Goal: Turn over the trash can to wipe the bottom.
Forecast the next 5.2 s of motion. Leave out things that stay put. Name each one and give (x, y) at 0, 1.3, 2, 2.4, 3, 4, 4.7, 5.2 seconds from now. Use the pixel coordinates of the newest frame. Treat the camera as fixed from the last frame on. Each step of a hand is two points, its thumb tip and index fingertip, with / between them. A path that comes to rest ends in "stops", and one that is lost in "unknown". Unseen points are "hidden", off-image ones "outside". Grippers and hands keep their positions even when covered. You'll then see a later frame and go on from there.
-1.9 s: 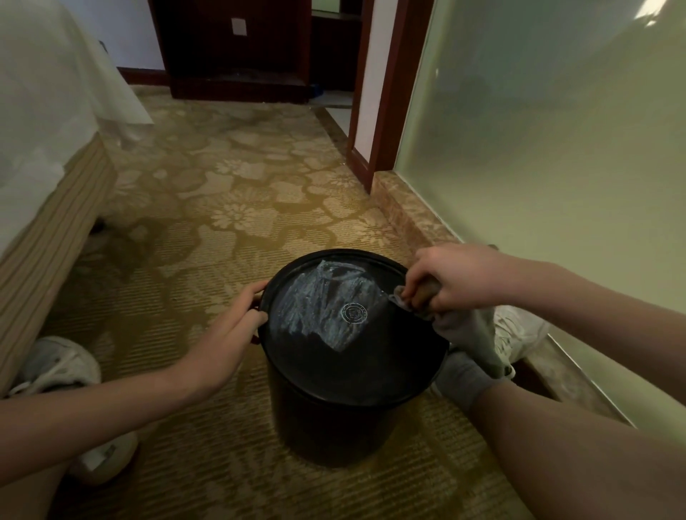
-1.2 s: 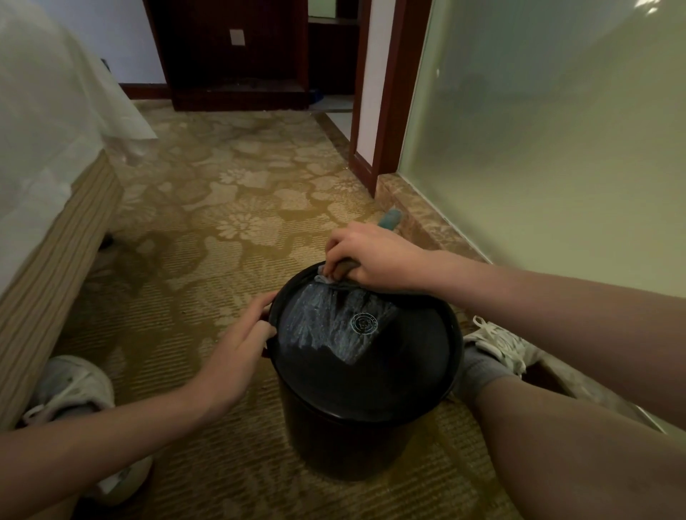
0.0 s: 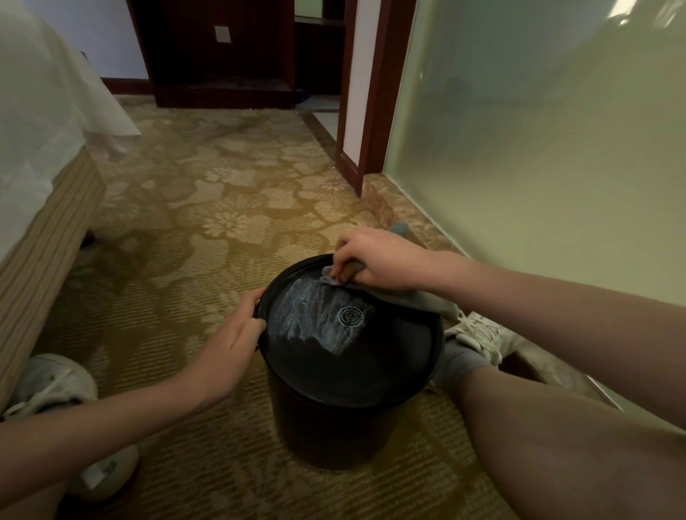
black cylindrical trash can: (345, 359) (346, 358) (343, 360) (343, 359) (338, 361) (338, 360) (341, 360) (330, 363)
gray-green cleaning cloth: (399, 294) (392, 296) (412, 310) (385, 302) (411, 339) (387, 347) (368, 322) (376, 358)
right hand: (349, 276)/(335, 278) (352, 281)/(331, 285) (355, 287)/(335, 285) (337, 278)/(316, 281) (404, 345)/(382, 349) (380, 347)/(357, 352) (307, 285)/(297, 281) (367, 356)/(345, 359)

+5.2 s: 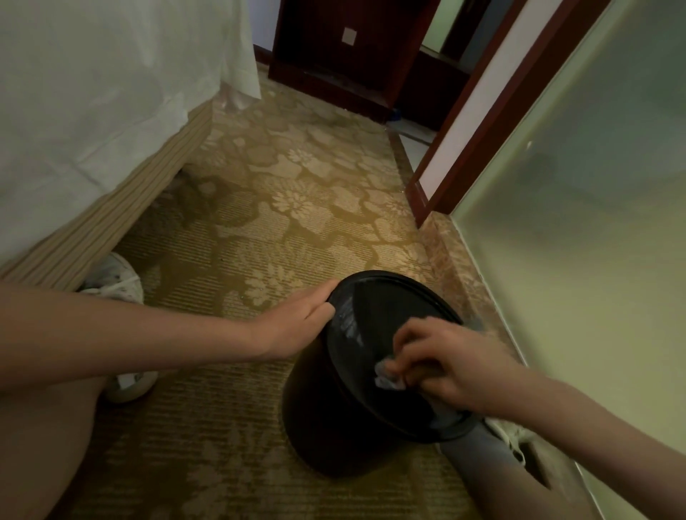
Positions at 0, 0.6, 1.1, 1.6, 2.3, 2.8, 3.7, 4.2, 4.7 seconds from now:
black cylindrical trash can: (375, 373) (381, 374) (378, 374) (381, 375) (384, 375) (389, 379) (389, 379) (405, 380) (410, 387)
gray-green cleaning cloth: (423, 388) (418, 374) (396, 373) (409, 390) (409, 387) (417, 389) (494, 430) (556, 361) (462, 350)
left hand: (336, 300)/(360, 283) (332, 300)/(366, 280) (331, 303)/(361, 284) (335, 300)/(367, 279) (335, 299)/(366, 279) (341, 303)/(371, 284) (346, 300)/(366, 288) (372, 310)/(382, 275) (421, 315)/(453, 302)
right hand: (415, 383)/(394, 376) (377, 327)/(363, 319) (371, 361)/(351, 354) (373, 359)/(355, 351) (363, 336)/(347, 327) (363, 342)/(348, 332) (460, 365)/(474, 370) (597, 329)/(575, 296) (511, 313)/(469, 256)

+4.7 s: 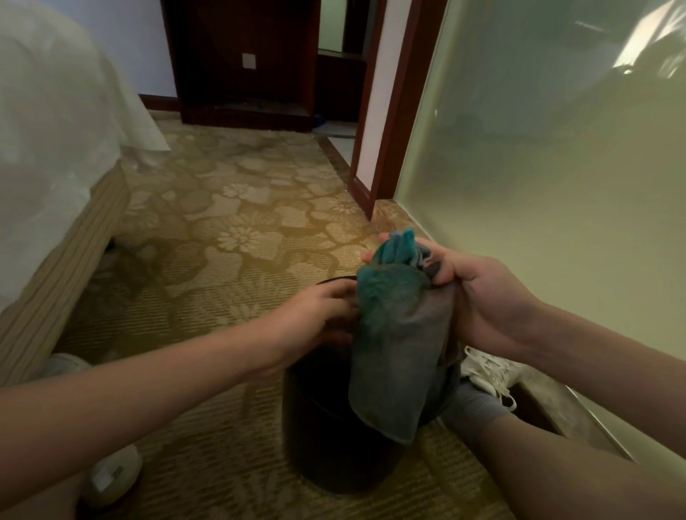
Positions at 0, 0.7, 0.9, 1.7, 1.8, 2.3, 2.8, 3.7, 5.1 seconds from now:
gray-green cleaning cloth: (401, 332) (373, 308) (368, 297) (401, 296) (399, 291) (452, 318) (530, 262) (382, 311) (363, 292)
left hand: (358, 312)/(382, 290) (318, 265)/(313, 253) (329, 233)/(330, 243) (383, 273)/(376, 241) (384, 258)/(372, 229) (473, 240)/(494, 248) (520, 187)/(502, 182) (295, 324)/(305, 328) (286, 318)/(306, 330)
right hand: (431, 282)/(380, 243) (425, 268)/(401, 259) (425, 268)/(406, 247) (409, 271)/(419, 229) (408, 264)/(408, 236) (531, 187)/(424, 239) (541, 193)/(501, 192) (375, 317)/(377, 298) (360, 293)/(364, 290)

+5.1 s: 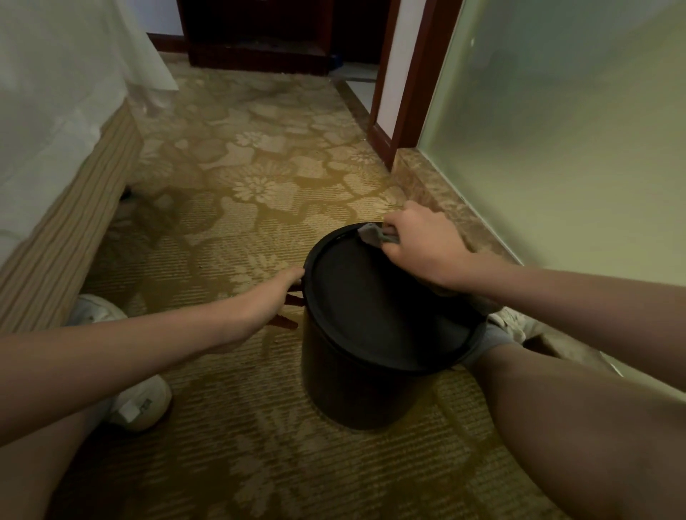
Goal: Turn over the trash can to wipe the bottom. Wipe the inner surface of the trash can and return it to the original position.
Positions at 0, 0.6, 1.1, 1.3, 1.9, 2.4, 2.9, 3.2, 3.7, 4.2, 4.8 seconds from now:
black cylindrical trash can: (386, 324) (383, 325) (400, 324) (403, 321) (416, 323) (418, 313) (360, 239) (333, 241) (364, 267) (351, 304) (355, 319)
gray-green cleaning cloth: (386, 238) (392, 334) (475, 280) (427, 245) (520, 344) (513, 228) (453, 275) (399, 284) (432, 280) (404, 268) (443, 295)
left hand: (306, 262)/(327, 275) (309, 265)/(323, 267) (309, 268)/(322, 270) (307, 269)/(321, 272) (328, 270)/(321, 237) (413, 345)/(405, 304) (310, 174)/(322, 184) (258, 188)/(268, 186) (277, 242)/(291, 248) (277, 247)/(279, 269) (273, 269)/(283, 285)
right hand: (383, 239)/(387, 236) (387, 355)/(373, 349) (474, 278)/(461, 279) (436, 240)/(423, 236) (459, 312)/(462, 310) (494, 165)/(483, 181) (438, 230)/(433, 250) (400, 238)/(388, 254) (420, 239)/(412, 253) (379, 242)/(385, 234) (420, 258)/(422, 263)

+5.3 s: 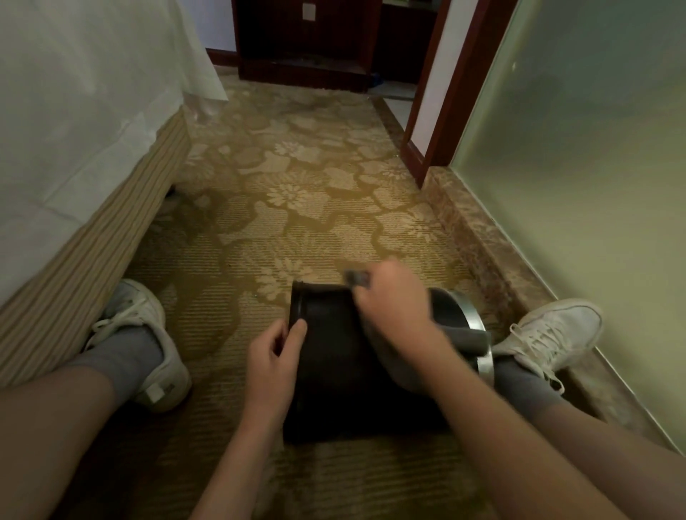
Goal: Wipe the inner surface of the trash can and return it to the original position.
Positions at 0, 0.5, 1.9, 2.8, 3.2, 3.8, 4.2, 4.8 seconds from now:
black cylindrical trash can: (386, 362) (400, 400) (412, 482) (369, 329) (373, 332) (375, 349) (374, 360) (379, 376)
gray-green cleaning cloth: (402, 348) (399, 355) (530, 446) (446, 346) (365, 337) (382, 335) (467, 363) (441, 361)
left hand: (304, 323)/(304, 348) (298, 398)/(290, 432) (295, 428)/(294, 470) (284, 322)/(284, 346) (284, 336)/(284, 345) (278, 371)/(277, 392) (279, 381)/(280, 403) (280, 388)/(284, 411)
right hand: (377, 285)/(381, 285) (310, 317)/(311, 315) (499, 354)/(500, 367) (447, 299)/(447, 300) (296, 294)/(294, 279) (298, 296)/(303, 296) (440, 302)/(442, 307) (414, 296)/(425, 298)

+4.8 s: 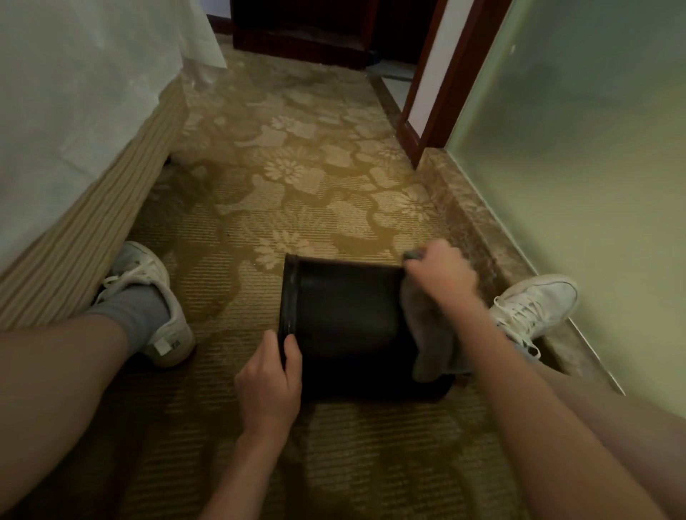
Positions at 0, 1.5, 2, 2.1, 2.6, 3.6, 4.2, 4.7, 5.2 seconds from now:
black cylindrical trash can: (375, 329) (385, 378) (373, 309) (364, 279) (354, 278) (367, 313) (375, 334) (383, 349) (395, 375)
gray-green cleaning cloth: (431, 322) (470, 355) (447, 313) (434, 292) (403, 277) (410, 302) (413, 317) (402, 339) (480, 326)
left hand: (286, 336)/(288, 359) (287, 346)/(286, 375) (308, 289)/(291, 317) (300, 275)/(289, 300) (295, 292)/(297, 312) (303, 364)/(293, 378) (314, 416)/(297, 396) (315, 444)/(288, 410) (318, 343)/(310, 327)
right hand: (409, 262)/(418, 265) (431, 290)/(436, 299) (442, 247)/(441, 251) (434, 237)/(435, 237) (381, 246)/(387, 237) (396, 243)/(400, 240) (389, 254)/(397, 255) (355, 276)/(361, 279) (443, 271)/(451, 275)

